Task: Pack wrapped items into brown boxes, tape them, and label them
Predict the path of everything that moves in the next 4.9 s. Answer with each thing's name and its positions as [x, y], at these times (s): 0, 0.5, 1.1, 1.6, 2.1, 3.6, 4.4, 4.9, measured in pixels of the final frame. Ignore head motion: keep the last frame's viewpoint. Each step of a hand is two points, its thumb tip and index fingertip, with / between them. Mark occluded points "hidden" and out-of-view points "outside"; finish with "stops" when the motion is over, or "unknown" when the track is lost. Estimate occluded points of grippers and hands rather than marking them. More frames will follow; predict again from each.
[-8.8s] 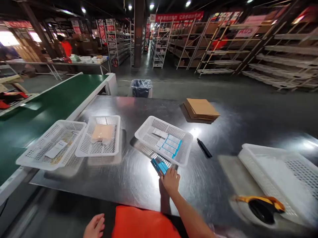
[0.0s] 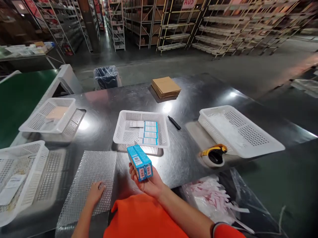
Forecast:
pair of blue product boxes: [140, 162] [134, 167] [130, 167] [130, 167] [130, 166] [132, 162] [144, 163] [144, 163]
right hand: [139, 158]/[132, 163] [138, 159]/[131, 163] [130, 158]/[125, 164] [130, 158]/[123, 165] [130, 158]/[124, 164] [130, 167]/[133, 165] [139, 144]/[138, 143] [141, 128]/[138, 126]

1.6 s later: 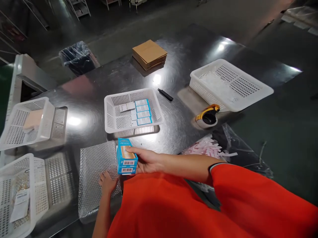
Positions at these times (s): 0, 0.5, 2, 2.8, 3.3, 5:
pair of blue product boxes: [127, 157] [127, 156] [129, 149] [144, 144] stops
white paper label slip: [127, 106] [127, 106] [127, 106] [127, 106] [124, 107] [126, 158]
right hand: [125, 148]/[120, 156] [125, 147]/[120, 155] [128, 155]/[131, 151] [133, 129]/[133, 127] [131, 111]/[128, 110] [114, 141]/[113, 132]

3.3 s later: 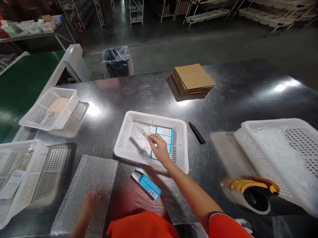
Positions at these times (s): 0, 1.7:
white paper label slip: [143, 132] outside
right hand: [149, 142]/[146, 138] [116, 202]/[119, 185]

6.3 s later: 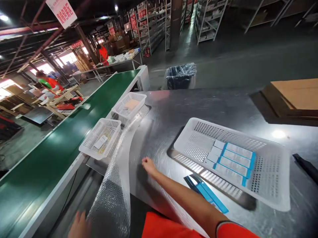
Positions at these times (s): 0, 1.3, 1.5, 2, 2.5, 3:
pair of blue product boxes: [206, 193] [199, 185] [197, 185] [155, 144] [154, 141] hidden
bubble wrap sheet: [115, 188] [145, 161] [145, 165] stops
left hand: [100, 200]/[97, 193] [147, 177]/[149, 164] [146, 188]/[148, 174] [147, 186]/[149, 174] [148, 186]/[151, 171] [149, 187]/[151, 171]
right hand: [142, 163]/[142, 161] [204, 197]/[205, 190] [198, 194]/[202, 191] [155, 146]/[161, 147] [154, 144]/[161, 143] unknown

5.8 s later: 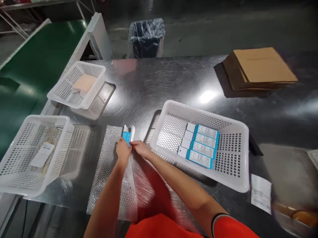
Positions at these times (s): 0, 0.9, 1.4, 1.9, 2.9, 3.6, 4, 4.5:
pair of blue product boxes: [127, 137] [135, 171] [131, 172] [134, 171] [130, 168] [128, 162] [131, 155] [128, 157]
bubble wrap sheet: [119, 173] [112, 197] [113, 200] [123, 202] [130, 200] [116, 193] [115, 195] [113, 195]
left hand: [129, 145]/[123, 140] [133, 177]/[132, 168] [121, 155]/[121, 158] [130, 173]/[133, 170] [133, 174]/[134, 171] [122, 160]/[122, 160] [124, 169]/[122, 158] [114, 180]/[119, 167]

